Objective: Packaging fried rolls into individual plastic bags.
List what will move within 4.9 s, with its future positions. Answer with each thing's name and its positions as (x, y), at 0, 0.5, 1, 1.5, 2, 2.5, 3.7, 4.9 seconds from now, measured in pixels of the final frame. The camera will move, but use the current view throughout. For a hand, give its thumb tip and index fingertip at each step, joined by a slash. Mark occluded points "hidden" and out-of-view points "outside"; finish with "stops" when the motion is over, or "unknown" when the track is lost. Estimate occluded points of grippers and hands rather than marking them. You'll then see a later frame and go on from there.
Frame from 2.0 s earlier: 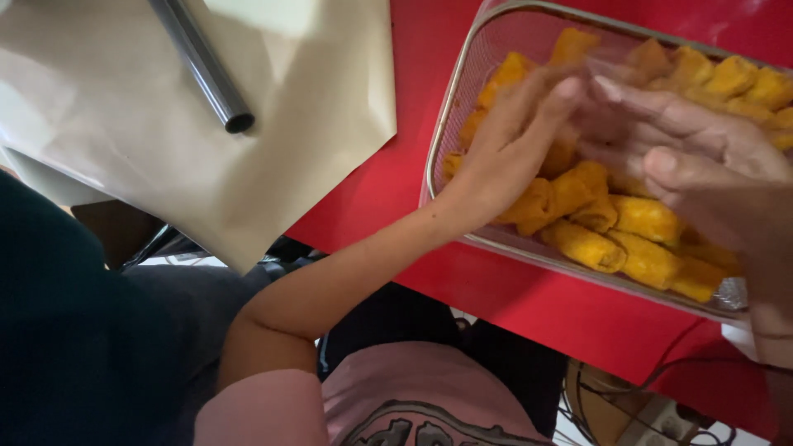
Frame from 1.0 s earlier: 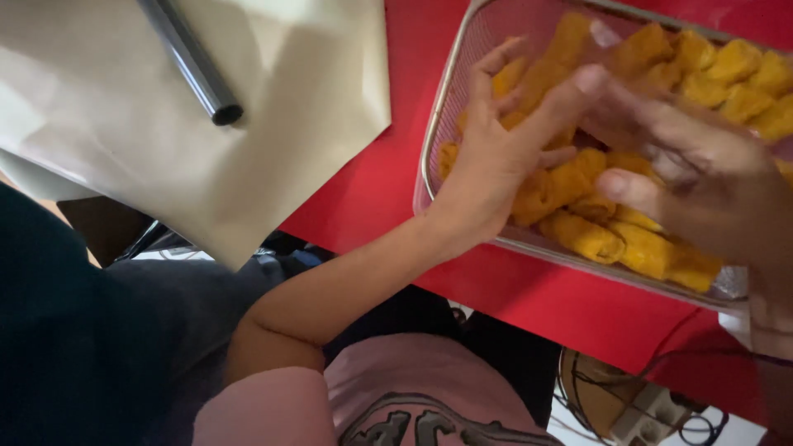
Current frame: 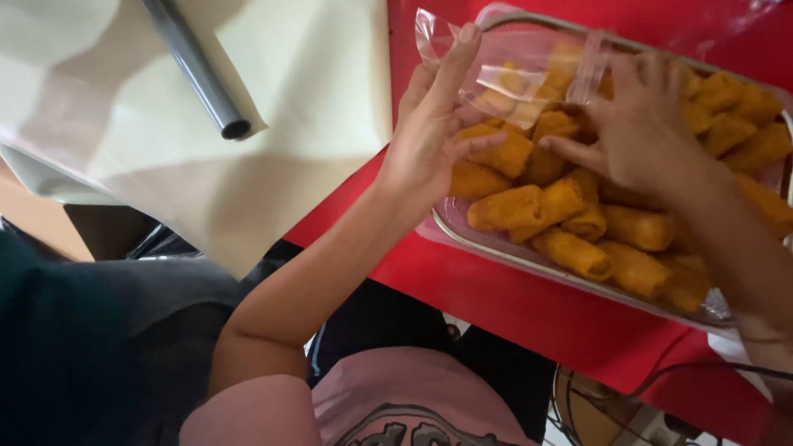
clear plastic bag: (511, 68) (512, 64) (532, 55) (538, 66) (575, 80) (578, 100) (498, 115) (463, 141)
breaded fried roll: hidden hidden (683, 78) (731, 92) (743, 74) (657, 92) (547, 95) (517, 107)
left hand: (465, 49)/(482, 59) (462, 47)/(477, 56) (501, 49)/(513, 60) (479, 47)/(501, 58) (504, 62)/(523, 82) (520, 87)/(556, 89) (450, 98)/(485, 41) (410, 141)/(461, 73)
right hand: (549, 141)/(574, 101) (570, 165)/(600, 127) (678, 104)/(776, 54) (725, 123)/outside (733, 103)/outside (678, 111)/(744, 25) (575, 74)/(565, 43) (531, 87)/(510, 63)

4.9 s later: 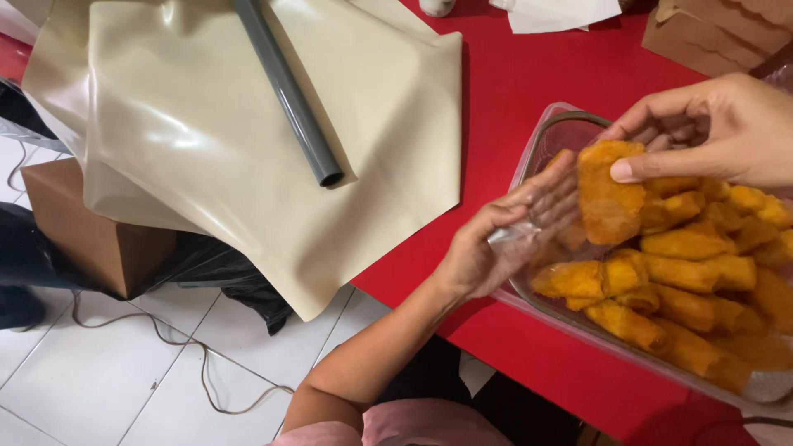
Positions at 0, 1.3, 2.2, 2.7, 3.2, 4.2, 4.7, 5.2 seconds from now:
clear plastic bag: (558, 217) (548, 217) (538, 218) (523, 207) (558, 200) (559, 182) (570, 159) (623, 148)
breaded fried roll: (610, 192) (587, 184) (570, 207) (548, 188) (566, 197) (553, 191) (556, 187) (619, 169)
left hand: (523, 215)/(569, 157) (533, 229)/(549, 156) (468, 170)/(547, 145) (453, 148)/(532, 128) (491, 145)/(566, 127) (531, 185)/(548, 149) (538, 174)/(537, 118) (594, 149)/(576, 88)
right hand: (630, 178)/(608, 151) (619, 180)/(610, 142) (590, 203)/(568, 155) (594, 226)/(582, 188) (596, 160)/(584, 141) (600, 177)/(597, 152) (571, 227)/(574, 153) (603, 194)/(626, 126)

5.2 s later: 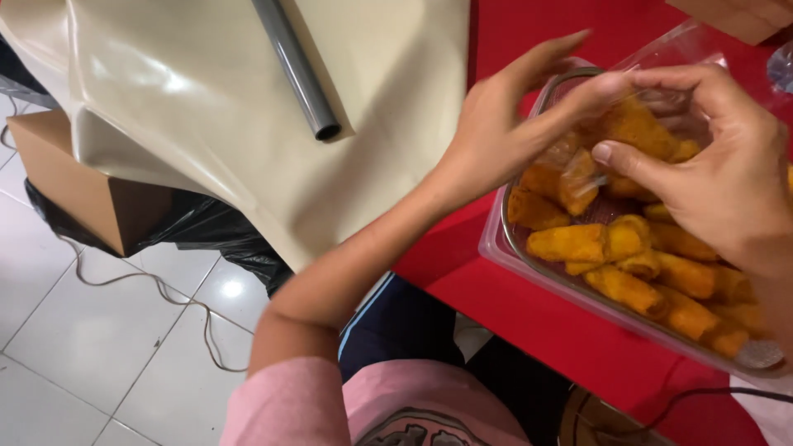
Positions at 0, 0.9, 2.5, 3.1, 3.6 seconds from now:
clear plastic bag: (632, 105) (653, 110) (531, 103) (524, 102) (525, 105)
breaded fried roll: (626, 130) (595, 164) (487, 135) stops
left hand: (604, 102)/(585, 39) (669, 69)/(655, 99) (464, 116)/(481, 115) stops
right hand: (607, 156)/(636, 83) (629, 171)/(627, 150) (742, 398)/(748, 375) (759, 367)/(784, 349) (778, 347)/(787, 308)

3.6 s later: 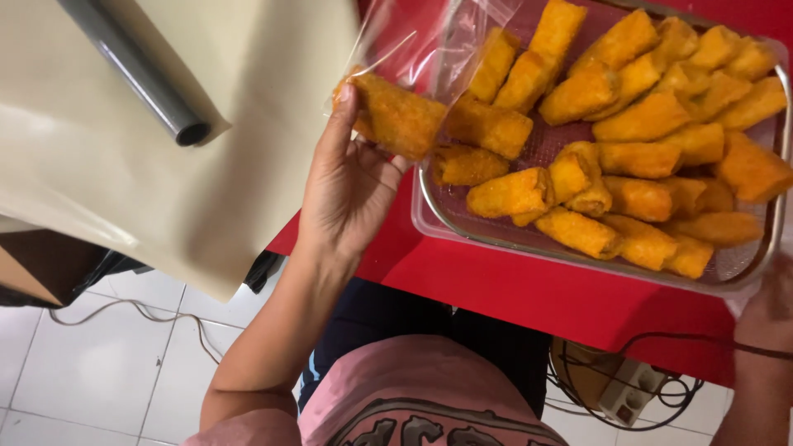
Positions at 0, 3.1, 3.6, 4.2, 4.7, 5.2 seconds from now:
clear plastic bag: (421, 62) (546, 90) (613, 172) (582, 144) (590, 109) (603, 115)
breaded fried roll: (392, 114) (479, 136) (526, 182) (507, 169) (507, 161) (516, 163)
small green chili: hidden hidden (630, 177) (555, 175) (554, 145) (558, 149)
left hand: (346, 97)/(377, 81) (454, 105)/(461, 86) (508, 145)/(537, 133) (518, 165)/(536, 112) (525, 138)/(549, 95) (524, 131)/(557, 93)

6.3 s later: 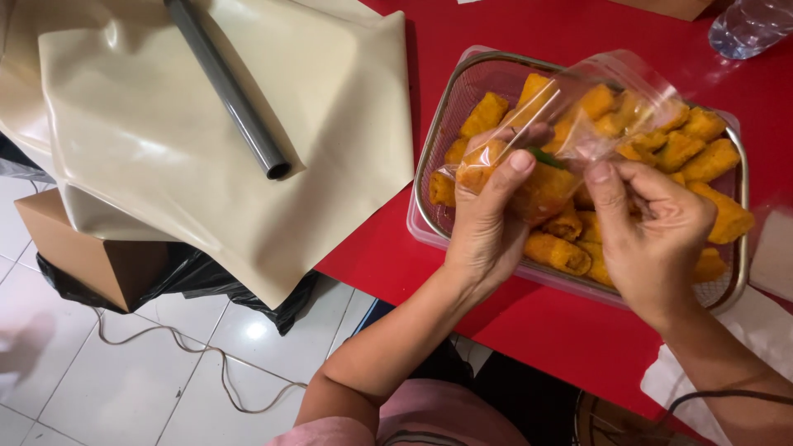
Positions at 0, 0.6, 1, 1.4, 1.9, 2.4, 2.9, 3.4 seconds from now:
clear plastic bag: (570, 136) (570, 123) (577, 167) (580, 179) (593, 182) (583, 207) stops
breaded fried roll: (523, 180) (516, 176) (552, 221) (562, 225) (564, 227) (553, 246) (561, 244) (563, 245)
small green chili: (548, 159) (532, 148) (553, 190) (565, 196) (570, 200) hidden hidden hidden
left hand: (526, 164)/(510, 136) (504, 151)/(505, 119) (504, 153)/(509, 145) (519, 171)/(545, 134) (552, 166)/(570, 146) (573, 186)/(588, 157) (584, 190)/(603, 166) (587, 188)/(609, 169)
right hand: (594, 172)/(586, 172) (595, 176)/(610, 168) (624, 189)/(630, 185) (639, 192)/(641, 186) (660, 184)/(687, 167) (612, 137)/(610, 142) (633, 144)/(642, 152) (628, 137)/(640, 151)

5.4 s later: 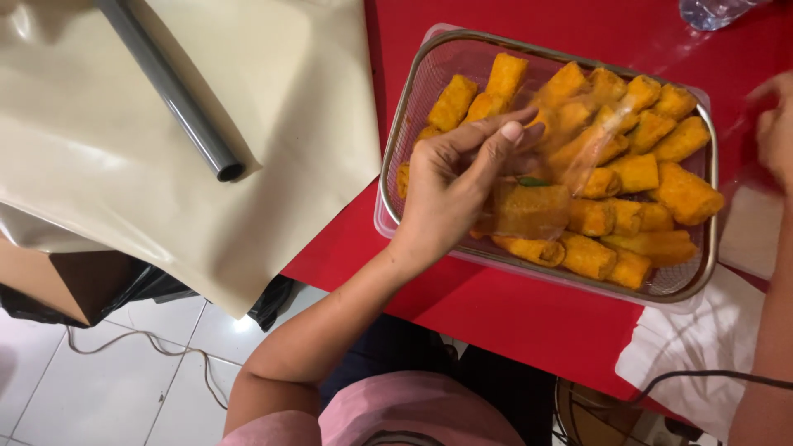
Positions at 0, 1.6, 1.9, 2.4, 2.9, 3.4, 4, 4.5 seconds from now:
clear plastic bag: (558, 161) (581, 156) (578, 158) (564, 179) (561, 189) (547, 208) (535, 214) (522, 225)
breaded fried roll: (520, 208) (549, 206) (545, 202) (547, 215) (547, 229) (537, 236) (524, 237) (518, 240)
small green chili: (530, 182) (555, 176) (553, 172) (562, 183) (566, 197) (554, 206) (545, 208) hidden
left hand: (512, 132)/(528, 113) (517, 118)/(542, 110) (520, 119)/(545, 107) (520, 151)/(543, 111) (529, 198)/(550, 184) (519, 192)/(548, 179) (490, 193)/(526, 178) (489, 209)/(515, 204)

